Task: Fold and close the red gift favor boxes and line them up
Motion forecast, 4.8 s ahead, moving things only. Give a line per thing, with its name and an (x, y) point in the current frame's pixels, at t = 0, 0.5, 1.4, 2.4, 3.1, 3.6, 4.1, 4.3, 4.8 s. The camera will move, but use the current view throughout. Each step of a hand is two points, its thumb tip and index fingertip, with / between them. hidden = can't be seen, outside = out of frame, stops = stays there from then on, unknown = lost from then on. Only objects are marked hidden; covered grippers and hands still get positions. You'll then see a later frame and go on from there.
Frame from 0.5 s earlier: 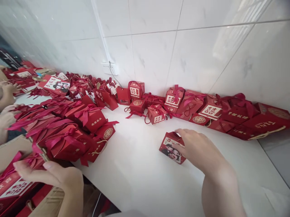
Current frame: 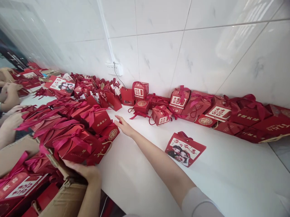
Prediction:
red hexagonal box with ribbon bow: (99, 119) (111, 123) (142, 106) (147, 105) (151, 89) stops
red hexagonal box with gold emblem: (110, 133) (120, 139) (139, 119) (145, 118) stops
red hexagonal box with ribbon bow: (76, 148) (90, 146) (126, 101) stops
red hexagonal box with gold cord: (97, 153) (107, 153) (126, 112) stops
small red box with double-happiness label: (162, 115) (162, 115) (162, 115) (162, 115) (158, 111) (160, 97) (164, 86) (165, 85) (166, 91)
right hand: (114, 120)/(114, 115) (122, 132)/(122, 123) (144, 123)/(149, 114) (148, 115)/(154, 107) (156, 106)/(162, 100) (159, 104)/(168, 91) (170, 92)/(171, 81) (171, 91)/(172, 77) (165, 97)/(167, 87)

